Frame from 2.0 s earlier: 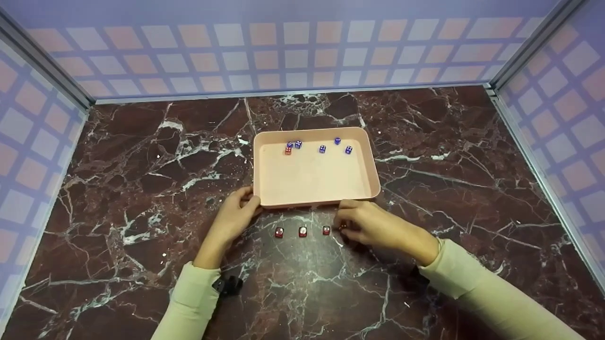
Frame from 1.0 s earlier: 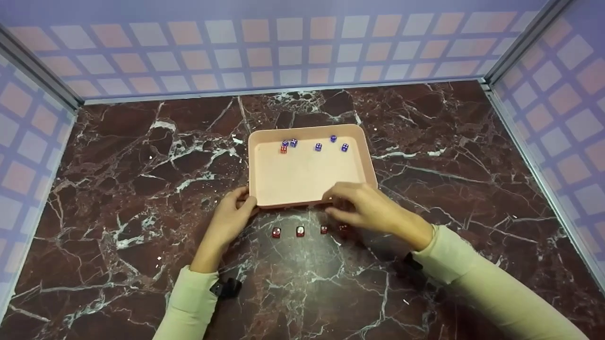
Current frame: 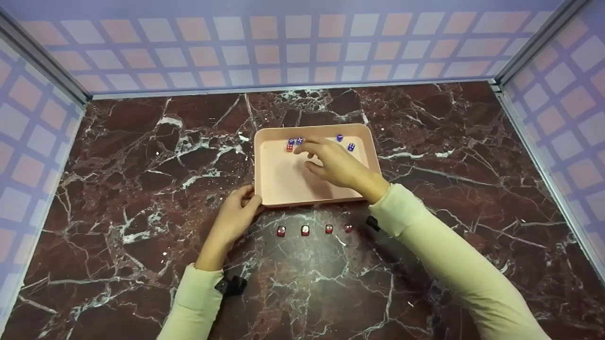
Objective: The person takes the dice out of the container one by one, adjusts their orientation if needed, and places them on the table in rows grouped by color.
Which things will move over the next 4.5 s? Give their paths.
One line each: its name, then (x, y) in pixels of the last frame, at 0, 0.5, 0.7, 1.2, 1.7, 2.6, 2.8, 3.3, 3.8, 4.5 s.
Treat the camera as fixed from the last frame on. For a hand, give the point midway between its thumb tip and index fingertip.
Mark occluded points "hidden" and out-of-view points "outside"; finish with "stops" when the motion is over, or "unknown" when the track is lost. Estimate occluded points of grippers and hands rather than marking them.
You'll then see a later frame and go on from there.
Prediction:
red translucent die: (289, 147) hidden hidden hidden (301, 158) (316, 165) (320, 168) (339, 178) (354, 198) (365, 223)
right hand: (297, 155) (288, 154) (284, 152) (285, 154) (293, 159) (306, 162) (314, 166) (333, 180) (347, 199) (359, 222)

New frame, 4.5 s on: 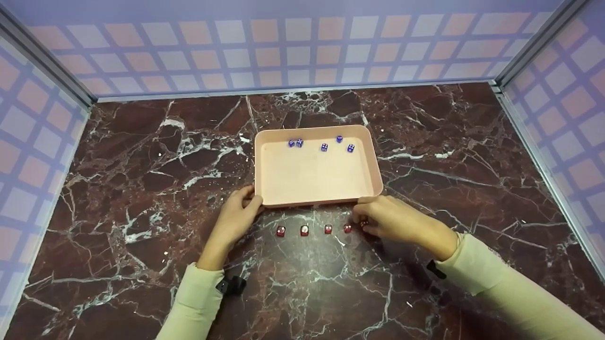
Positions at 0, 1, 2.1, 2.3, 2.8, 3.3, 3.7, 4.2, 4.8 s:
blue translucent die: (351, 148) (351, 148) (350, 149) (350, 151) (350, 155) (351, 157) (350, 160) (333, 172) (300, 212)
right hand: (358, 223) (350, 201) (343, 147) (341, 148) (341, 150) (344, 155) (344, 158) (327, 171) (292, 212)

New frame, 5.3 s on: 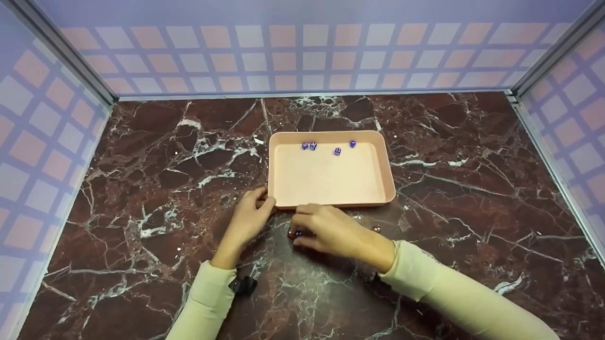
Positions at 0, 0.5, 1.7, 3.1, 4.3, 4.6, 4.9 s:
blue translucent die: (298, 233) (290, 247) stops
blue translucent die: (337, 151) (337, 151) (337, 151) (337, 151) (344, 164) (342, 166) (340, 170)
right hand: (291, 234) (283, 247) (286, 246) (337, 151) (335, 163) stops

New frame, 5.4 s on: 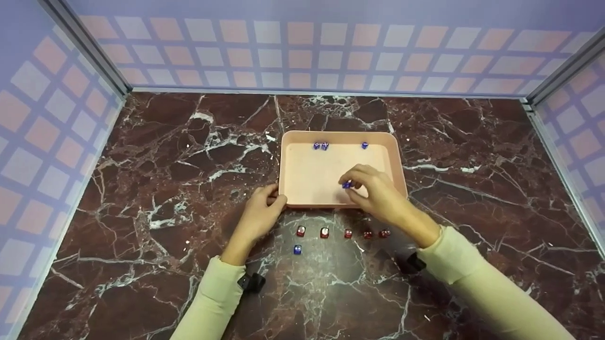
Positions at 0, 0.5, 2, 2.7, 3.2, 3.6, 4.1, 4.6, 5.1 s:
blue translucent die: (347, 185) (339, 215) (327, 249) stops
blue translucent die: (365, 145) (365, 145) (365, 145) (365, 145) (365, 145) (365, 145) (364, 147) (363, 160) (358, 191)
right hand: (340, 184) (330, 214) (319, 249) (323, 221) (358, 157) (363, 148) (359, 147) (355, 160) (351, 189)

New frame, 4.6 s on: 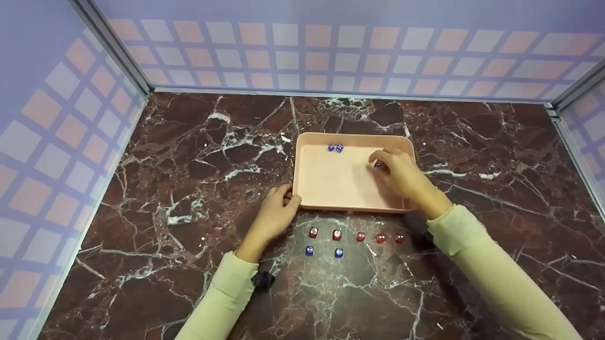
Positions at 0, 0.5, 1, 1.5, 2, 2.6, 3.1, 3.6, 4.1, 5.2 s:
blue translucent die: (378, 163) (372, 194) (367, 234) (365, 251) (365, 253) stops
blue translucent die: (331, 148) (331, 148) (331, 148) (331, 148) (331, 148) (331, 148) (331, 148) (331, 148) hidden (333, 163)
right hand: (369, 163) (364, 192) (360, 232) (359, 248) (359, 252) (355, 248) (341, 217) (334, 177) (329, 153) (330, 160)

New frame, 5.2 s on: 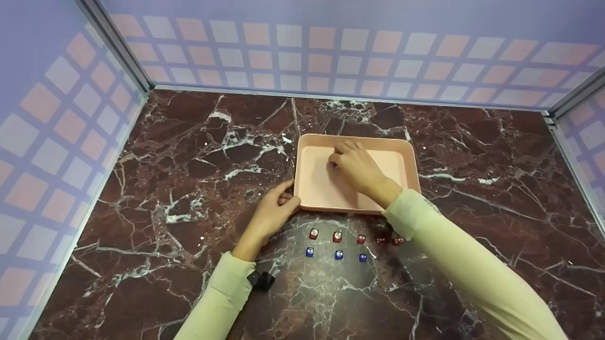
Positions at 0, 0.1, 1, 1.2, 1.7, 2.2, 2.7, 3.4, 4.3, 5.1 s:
blue translucent die: (334, 164) (335, 165) (372, 195) (380, 210) (387, 244) (384, 255) stops
right hand: (331, 161) (332, 163) (365, 194) (376, 208) (384, 241) (378, 251) (378, 253) (366, 218) (338, 158) (329, 150)

